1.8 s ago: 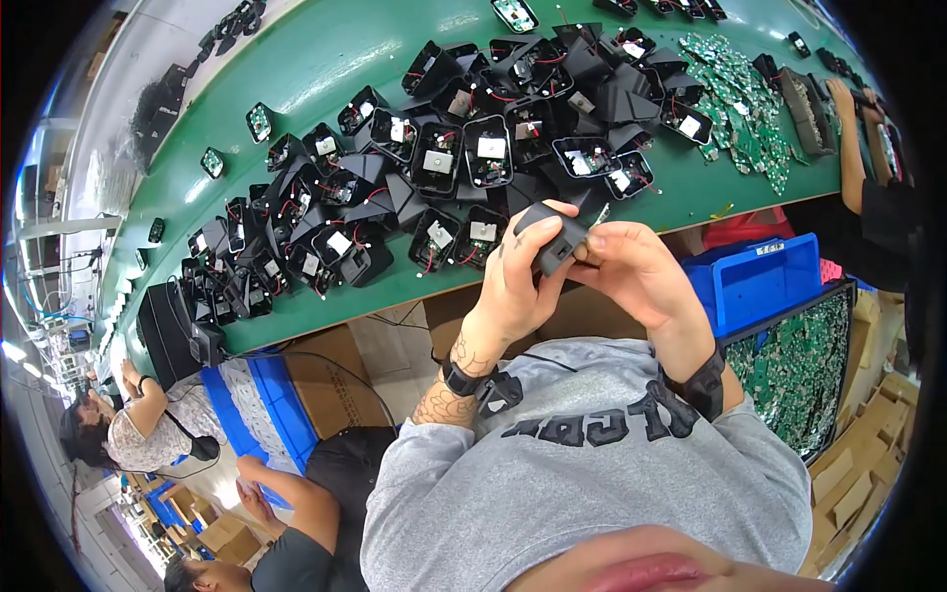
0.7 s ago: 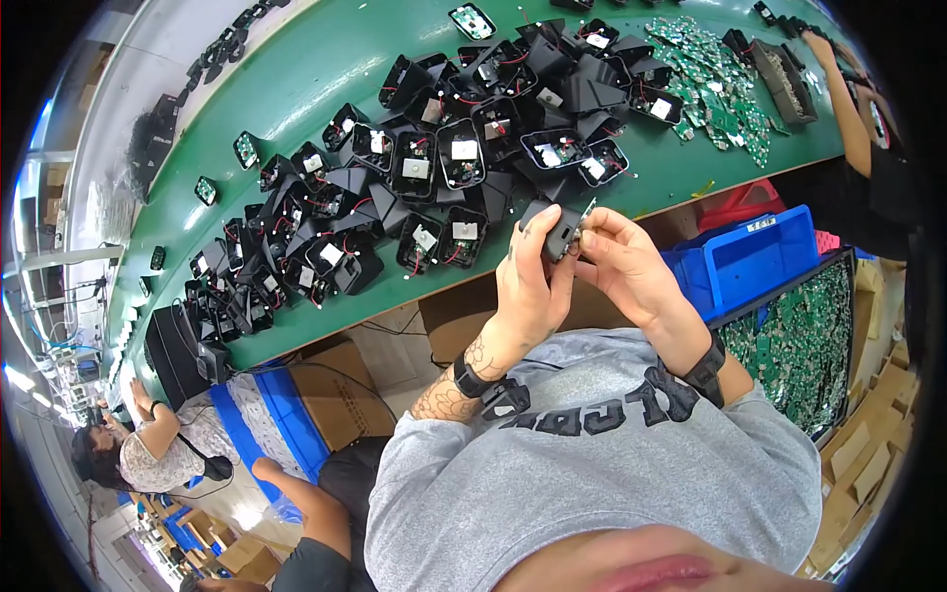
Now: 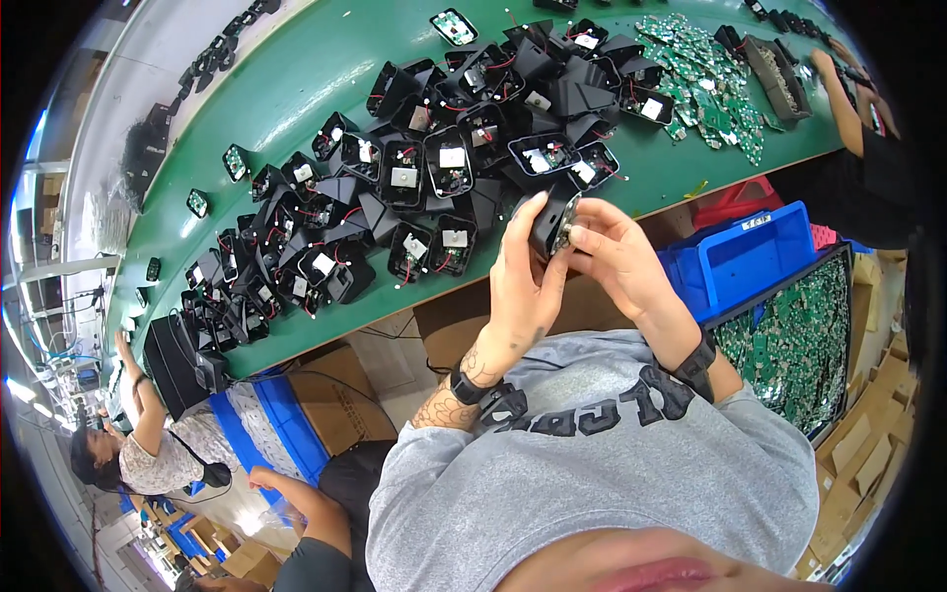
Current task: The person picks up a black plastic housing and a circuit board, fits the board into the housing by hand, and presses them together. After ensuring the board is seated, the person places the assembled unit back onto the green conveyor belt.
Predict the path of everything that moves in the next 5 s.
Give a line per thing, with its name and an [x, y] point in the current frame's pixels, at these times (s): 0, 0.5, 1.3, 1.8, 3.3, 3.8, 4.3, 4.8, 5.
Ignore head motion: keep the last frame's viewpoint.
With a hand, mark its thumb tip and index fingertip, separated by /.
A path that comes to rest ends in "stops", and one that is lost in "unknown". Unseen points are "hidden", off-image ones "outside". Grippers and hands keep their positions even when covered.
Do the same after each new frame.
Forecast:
black plastic housing: [549, 225] [551, 237] [555, 239] [565, 229] [479, 6] stops
green circuit board: [567, 222] [581, 236] [565, 242] [565, 230] [480, 4] stops
black plastic housing: hidden hidden hidden hidden outside [477, 225] [505, 254] [486, 273] [485, 273]
left hand: [564, 251]/[530, 197] [555, 264]/[546, 198] [561, 267]/[530, 189] [569, 253]/[546, 191] [448, 281]/[454, 259] [466, 281]/[423, 196] [505, 265]/[488, 219] [488, 274]/[475, 238] [482, 289]/[469, 238]
right hand: [576, 232]/[570, 209] [596, 225]/[589, 218] [579, 239]/[584, 207] [567, 242]/[555, 196] [523, 12]/outside [511, 245]/[453, 169] [556, 289]/[546, 271] [667, 134]/[674, 120] [663, 96]/[675, 87]

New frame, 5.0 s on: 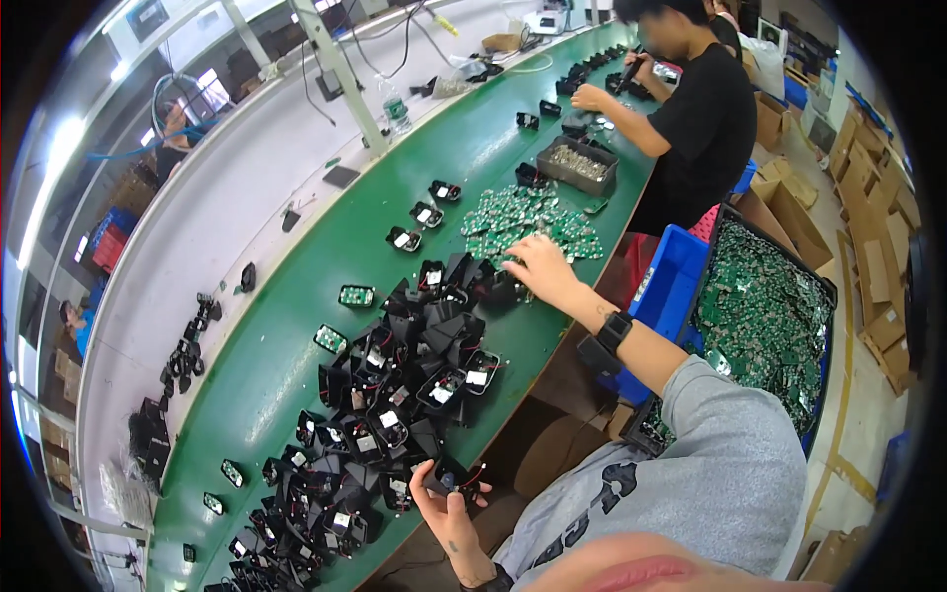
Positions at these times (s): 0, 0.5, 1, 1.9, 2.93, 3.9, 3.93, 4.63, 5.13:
black plastic housing: [451, 480] [443, 478] [453, 440] [476, 440] [465, 436] [466, 439] stops
green circuit board: hidden hidden [529, 399] [509, 427] [475, 429] [475, 430] [476, 430] [480, 429] [490, 428]
left hand: [454, 490]/[429, 462] [443, 485]/[419, 459] [440, 445]/[434, 419] [471, 440]/[459, 419] [478, 438]/[443, 418] [478, 439]/[440, 424] [479, 439]/[440, 424] [483, 438]/[445, 423] [492, 442]/[454, 425]
right hand: [508, 272]/[512, 256] [523, 246]/[527, 240] [520, 369]/[512, 363] [496, 401]/[490, 400] [503, 424]/[492, 406] [500, 435]/[493, 431] [500, 434]/[493, 430] [501, 429]/[491, 420] [506, 437]/[502, 429]

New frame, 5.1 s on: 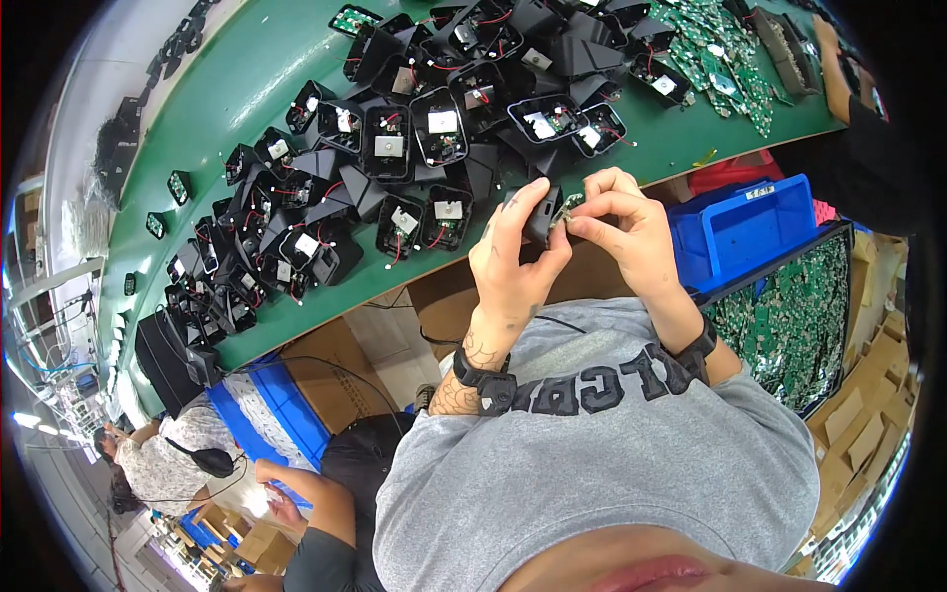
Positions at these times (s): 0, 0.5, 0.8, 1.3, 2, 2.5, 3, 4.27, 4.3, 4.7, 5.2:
black plastic housing: [539, 213] [539, 221] [547, 225] [549, 229] [549, 230] [552, 212] [565, 212] [267, 1] outside outside outside
green circuit board: [567, 209] [570, 208] [575, 211] [577, 217] [585, 224] [561, 222] [565, 219] outside outside outside outside
left hand: [558, 228]/[534, 182] [560, 232]/[542, 187] [563, 237]/[554, 191] [564, 240]/[562, 197] [558, 251]/[547, 193] [550, 233]/[540, 166] [572, 238]/[539, 166] [463, 180]/[366, 138] [462, 190]/[367, 147] [421, 276]/[414, 244] [322, 36]/[333, 17]
right hand: [574, 230]/[575, 218] [575, 231]/[578, 223] [581, 233]/[583, 227] [577, 234]/[574, 230] [596, 223]/[591, 219] [578, 231]/[587, 199] [580, 227]/[561, 173] [419, 44]/[388, 14] outside outside outside

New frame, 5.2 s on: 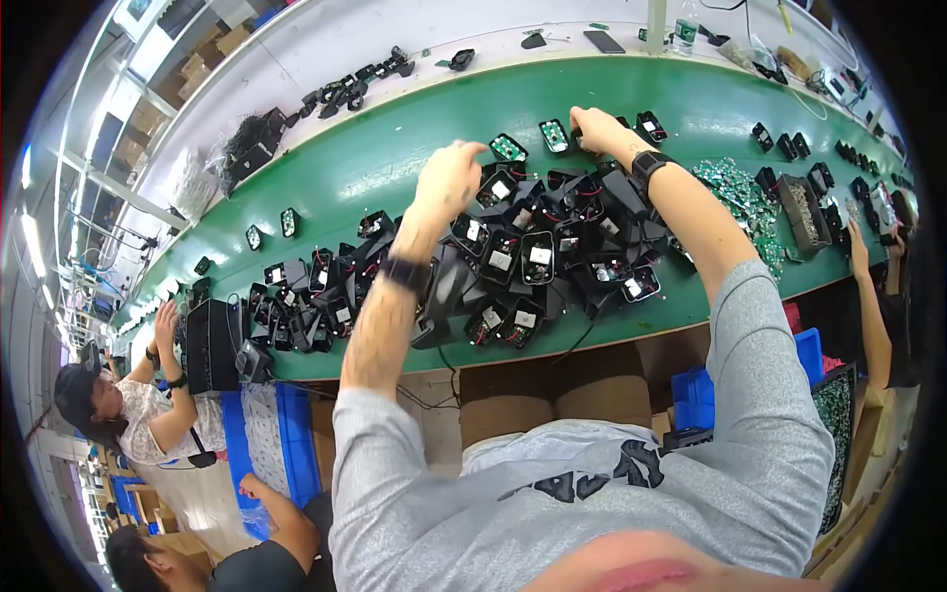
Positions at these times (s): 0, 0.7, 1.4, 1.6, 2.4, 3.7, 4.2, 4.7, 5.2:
black plastic housing: [583, 136] [628, 128] [658, 149] [630, 216] [569, 318] [613, 379] [584, 333] [579, 339] [602, 358]
green circuit board: hidden hidden hidden hidden hidden [747, 254] [752, 262] [631, 384] [624, 374]
left hand: [476, 164]/[485, 153] [497, 183]/[500, 172] [516, 178]/[514, 161] [570, 252]/[560, 204] [575, 349]/[548, 294] [598, 380]/[611, 358] [574, 340]/[576, 305] [559, 332]/[581, 326] [596, 362]/[601, 334]
right hand: [581, 143]/[579, 128] [649, 117]/[644, 106] [670, 140]/[670, 131] [652, 211]/[652, 205] [708, 325]/[708, 314] [741, 257]/[750, 246] [750, 267]/[743, 261] [639, 385]/[640, 368] [633, 373]/[629, 350]

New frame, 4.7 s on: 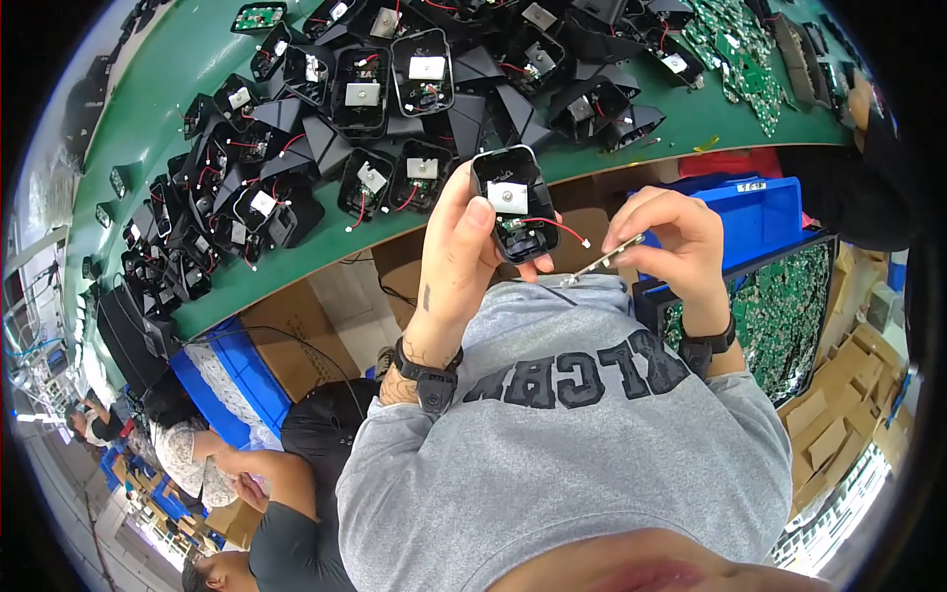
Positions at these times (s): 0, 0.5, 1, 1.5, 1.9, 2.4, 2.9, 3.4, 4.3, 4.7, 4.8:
black plastic housing: [515, 204] [557, 223] [519, 201] [512, 197] [537, 204] [435, 194] [483, 197] [482, 196] [436, 206] [450, 219] [448, 221]
green circuit board: [605, 259] [591, 241] [547, 201] [541, 183] [563, 166] [457, 172] [527, 92] [520, 89] [441, 169] [474, 176] [474, 178]
left hand: [479, 197]/[513, 168] [548, 229]/[548, 176] [552, 236]/[523, 157] [546, 227]/[508, 152] [553, 229]/[534, 159] [480, 220]/[424, 147] [529, 206]/[453, 151] [524, 215]/[461, 167] [471, 205]/[388, 175] [490, 211]/[418, 185] [490, 212]/[426, 185]
right hand: [617, 260]/[618, 238] [604, 239]/[597, 204] [588, 239]/[589, 197] [564, 212]/[564, 191] [575, 191]/[575, 182] [651, 170]/[648, 155] [597, 130]/[581, 107] [566, 114]/[550, 101] [479, 197]/[479, 178] [496, 202]/[499, 185] [501, 201]/[504, 186]

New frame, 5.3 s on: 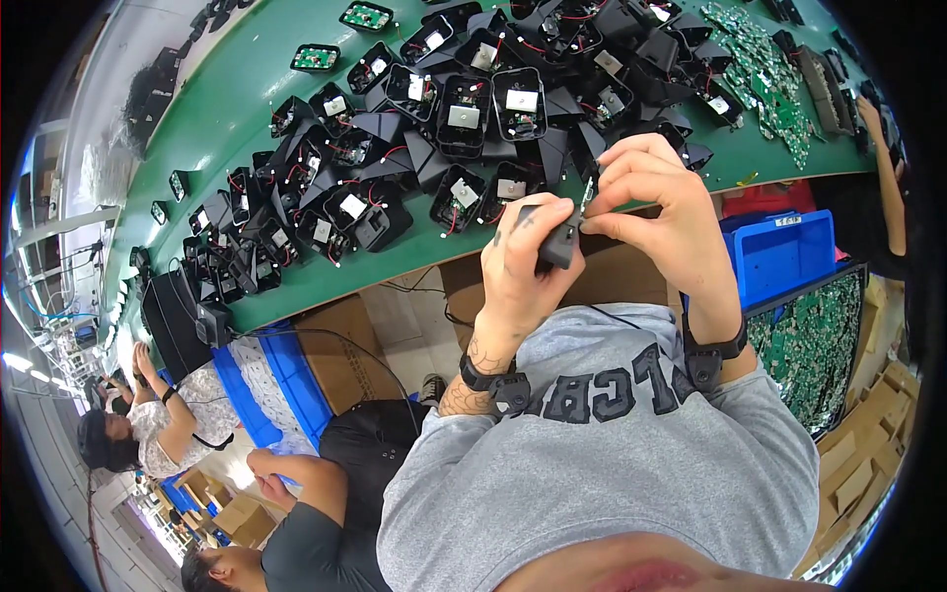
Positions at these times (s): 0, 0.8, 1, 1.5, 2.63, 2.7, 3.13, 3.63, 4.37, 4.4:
black plastic housing: [556, 237] [566, 232] [567, 233] [571, 238] [560, 228] [560, 224] [568, 220] [589, 215] [563, 212] [564, 212]
green circuit board: [586, 198] [593, 208] [595, 211] [598, 207] [601, 221] [602, 221] [580, 223] [592, 217] [585, 200] [586, 199]
left hand: [572, 238]/[553, 200] [581, 248]/[568, 193] [583, 253]/[569, 192] [579, 253]/[575, 195] [581, 246]/[561, 182] [577, 242]/[558, 183] [567, 231]/[562, 170] [599, 245]/[577, 174] [588, 225]/[546, 168] [588, 225]/[549, 169]
right hand: [598, 223]/[603, 210] [612, 233]/[610, 221] [613, 236]/[613, 223] [613, 236]/[612, 223] [609, 203]/[601, 201] [610, 205]/[599, 205] [597, 216]/[596, 198] [597, 217]/[590, 168] [606, 230]/[605, 217] [603, 230]/[602, 218]

